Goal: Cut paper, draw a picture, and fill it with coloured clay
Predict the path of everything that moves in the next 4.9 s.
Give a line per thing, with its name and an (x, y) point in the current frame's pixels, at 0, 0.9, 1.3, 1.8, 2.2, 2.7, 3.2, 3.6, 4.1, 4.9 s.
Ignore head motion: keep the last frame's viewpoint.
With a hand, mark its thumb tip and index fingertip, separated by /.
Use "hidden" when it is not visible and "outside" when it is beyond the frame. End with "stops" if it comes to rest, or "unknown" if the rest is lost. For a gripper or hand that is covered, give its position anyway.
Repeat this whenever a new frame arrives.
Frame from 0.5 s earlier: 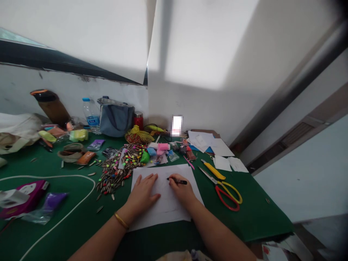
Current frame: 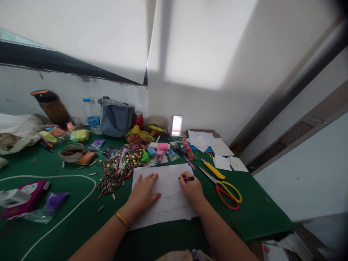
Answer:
black pen: (186, 178) (181, 183) (188, 181) (191, 178) (191, 179) (186, 184) stops
right hand: (182, 177)/(180, 180) (174, 183)/(172, 183) (183, 180)/(181, 183) (186, 177)/(185, 181) (187, 178)/(185, 181) (181, 181)/(179, 184) (178, 183)/(175, 185) stops

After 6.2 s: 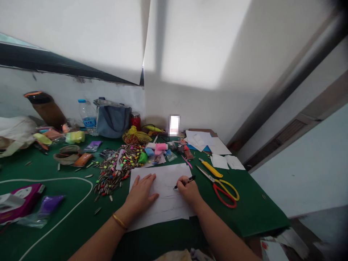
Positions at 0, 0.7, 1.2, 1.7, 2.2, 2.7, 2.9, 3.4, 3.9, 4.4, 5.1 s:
black pen: (185, 183) (186, 182) (186, 182) (182, 180) (176, 182) (176, 182) (176, 182) (173, 186) (180, 180) stops
right hand: (179, 182)/(178, 186) (181, 181)/(179, 185) (181, 182)/(179, 185) (175, 178)/(172, 177) (171, 181)/(166, 180) (171, 181)/(166, 181) (171, 181)/(166, 181) (168, 186)/(163, 187) (175, 179)/(170, 179) stops

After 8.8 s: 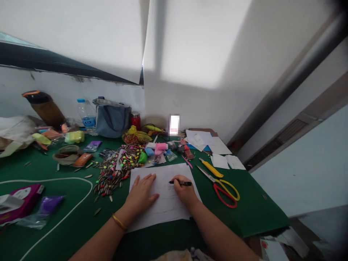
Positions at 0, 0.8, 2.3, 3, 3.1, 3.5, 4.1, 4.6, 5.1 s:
right hand: (176, 180)/(172, 182) (177, 182)/(173, 184) (177, 177)/(174, 174) (176, 179)/(173, 180) (176, 178)/(173, 179) (174, 178)/(172, 179) (174, 177)/(171, 176) (175, 176)/(172, 176) (176, 177)/(173, 178)

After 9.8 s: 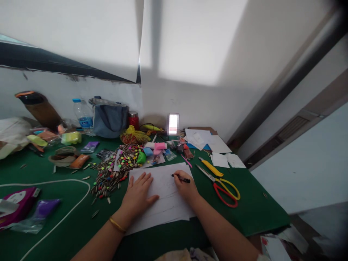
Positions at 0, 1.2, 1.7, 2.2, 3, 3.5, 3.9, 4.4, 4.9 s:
right hand: (177, 176)/(173, 176) (178, 178)/(175, 180) (179, 180)/(177, 182) (180, 180)/(177, 182) (179, 177)/(177, 180) (179, 176)/(176, 178) (180, 176)/(177, 178) (180, 177)/(178, 180) (181, 179)/(178, 182)

